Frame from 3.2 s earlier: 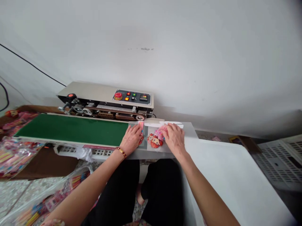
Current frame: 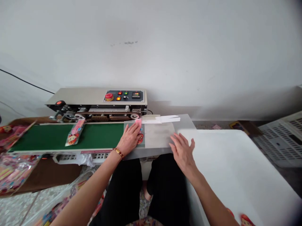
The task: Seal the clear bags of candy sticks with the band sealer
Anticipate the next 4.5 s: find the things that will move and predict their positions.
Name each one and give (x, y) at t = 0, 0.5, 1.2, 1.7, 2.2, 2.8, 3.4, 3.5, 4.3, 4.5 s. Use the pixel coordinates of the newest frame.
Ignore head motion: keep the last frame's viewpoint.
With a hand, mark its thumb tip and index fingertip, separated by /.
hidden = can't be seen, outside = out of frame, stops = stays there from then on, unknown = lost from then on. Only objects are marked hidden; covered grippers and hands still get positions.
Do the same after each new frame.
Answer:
clear bag of pink candy sticks: (139, 132) (109, 131) hidden hidden hidden hidden hidden hidden hidden hidden
stack of clear candy bags: hidden hidden (210, 208) (215, 212) (198, 186) (172, 147) (157, 130) (157, 130) (159, 134) (158, 134)
clear bag of candy sticks: hidden hidden hidden hidden hidden hidden hidden hidden (140, 131) (132, 131)
left hand: (140, 136)/(143, 128) (109, 136)/(110, 129) (151, 172)/(159, 163) (151, 173)/(158, 165) (178, 183)/(187, 171) (175, 157)/(172, 144) (155, 127)/(148, 122) (153, 126)/(144, 117) (141, 132)/(143, 125) (132, 132)/(136, 127)
right hand: (170, 141)/(167, 135) (218, 175)/(213, 166) (206, 198)/(215, 208) (214, 209)/(215, 210) unknown

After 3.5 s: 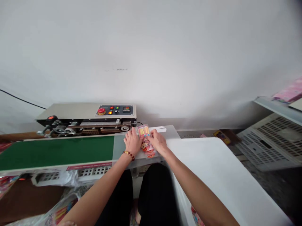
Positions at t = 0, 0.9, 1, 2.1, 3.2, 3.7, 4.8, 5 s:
clear bag of candy sticks: hidden (129, 142) (123, 143) (28, 149) hidden hidden hidden hidden
clear bag of candy sticks: hidden hidden hidden (118, 143) (28, 148) hidden hidden hidden
clear bag of candy sticks: hidden hidden hidden hidden (128, 143) (112, 144) (26, 148) (26, 148)
clear bag of candy sticks: hidden hidden hidden hidden hidden (137, 145) (82, 145) (82, 145)
clear bag of candy sticks: hidden hidden hidden hidden (148, 139) (148, 143) (134, 144) (128, 144)
left hand: (142, 137)/(134, 129) (131, 143)/(133, 137) (123, 144)/(126, 139) (117, 145)/(120, 140) (125, 144)/(129, 139) (112, 143)/(115, 138) (134, 144)/(137, 136) (128, 145)/(131, 138)
right hand: (148, 137)/(150, 135) (144, 139)/(141, 135) (141, 139)/(139, 138) (138, 143)/(137, 141) (133, 142)/(131, 137) (137, 144)/(135, 136) (144, 143)/(140, 137) (166, 153)/(162, 147)

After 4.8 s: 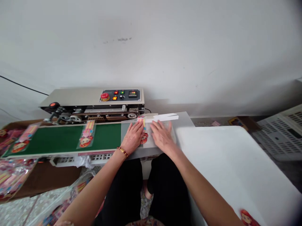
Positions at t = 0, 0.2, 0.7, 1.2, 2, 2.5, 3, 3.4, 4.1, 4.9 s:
clear bag of candy sticks: (143, 132) (136, 132) (101, 132) hidden hidden hidden hidden hidden hidden hidden
stack of clear candy bags: hidden hidden hidden (197, 202) (201, 207) (200, 204) (210, 200) (219, 196) (175, 132) (160, 129)
left hand: (143, 133)/(145, 124) (136, 133)/(139, 126) (108, 141)/(109, 130) (157, 173)/(167, 164) (160, 183)/(165, 171) (161, 183)/(166, 172) (170, 187)/(175, 178) (202, 201)/(215, 186) (180, 142)/(175, 135) (156, 126)/(150, 118)
right hand: (154, 132)/(149, 125) (179, 142)/(174, 136) (230, 177)/(224, 167) (226, 216)/(226, 220) (192, 193)/(202, 201) (191, 198)/(196, 197) unknown

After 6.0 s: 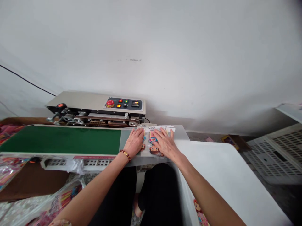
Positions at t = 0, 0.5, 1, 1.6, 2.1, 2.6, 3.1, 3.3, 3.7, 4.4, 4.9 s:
stack of clear candy bags: (155, 141) (159, 139) (158, 140) (161, 140) (166, 141) (166, 141) (165, 141) (166, 141) (163, 140) (165, 145) (165, 145)
clear bag of candy sticks: (142, 141) (114, 138) (114, 138) (114, 138) hidden hidden hidden hidden hidden hidden hidden
clear bag of candy sticks: hidden (142, 140) (129, 138) (79, 136) (79, 136) hidden hidden hidden hidden hidden hidden
clear bag of candy sticks: hidden hidden (146, 141) (136, 139) (98, 136) (98, 136) hidden hidden hidden hidden hidden
clear bag of candy sticks: hidden hidden hidden (152, 142) (145, 140) (121, 134) (81, 135) (81, 135) (81, 135) hidden hidden
clear bag of candy sticks: hidden hidden hidden hidden hidden (142, 140) (122, 137) (104, 136) (104, 136) hidden hidden
clear bag of pink candy sticks: hidden hidden hidden hidden hidden hidden (150, 141) (139, 138) (139, 139) (138, 142) (135, 151)
left hand: (140, 138)/(145, 132) (133, 137)/(137, 132) (127, 140)/(131, 132) (137, 140)/(140, 134) (133, 139)/(137, 133) (124, 137)/(129, 132) (121, 139)/(126, 132) (121, 137)/(126, 131) (140, 143)/(144, 135) (140, 142)/(137, 128) (141, 134)/(139, 133)
right hand: (154, 140)/(152, 133) (144, 138)/(143, 131) (147, 140)/(146, 133) (154, 139)/(153, 133) (143, 137)/(143, 130) (142, 139)/(141, 130) (151, 138)/(150, 132) (140, 136)/(141, 130) (156, 136)/(154, 131) (148, 128)/(146, 129) (147, 130)/(147, 134)

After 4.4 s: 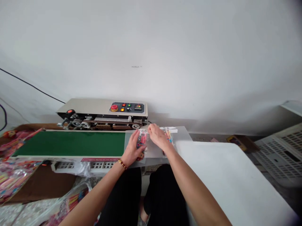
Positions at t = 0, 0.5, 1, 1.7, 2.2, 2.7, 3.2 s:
clear bag of pink candy sticks: (142, 143) (140, 151) (139, 149) (142, 139) (113, 140) (113, 140) hidden
left hand: (144, 144)/(140, 130) (144, 134)/(143, 134) (146, 137)/(143, 135) (144, 143)/(148, 135) (130, 142)/(133, 136) (147, 145)/(151, 136) (143, 144)/(146, 134)
right hand: (151, 129)/(149, 131) (150, 131)/(150, 134) (151, 133)/(151, 133) (159, 132)/(157, 130) (146, 138)/(146, 132) (153, 130)/(152, 131) (158, 134)/(155, 133)

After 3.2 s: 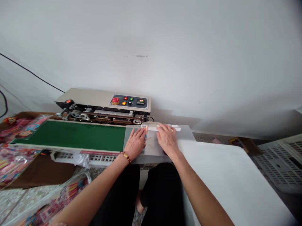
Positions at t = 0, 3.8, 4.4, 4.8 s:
clear bag of pink candy sticks: hidden (138, 150) (143, 135) (129, 135)
clear bag of candy sticks: hidden (168, 137) (159, 142) (156, 142)
left hand: (143, 141)/(148, 131) (141, 135)/(143, 136) (145, 138)/(147, 129) (130, 135)/(131, 127)

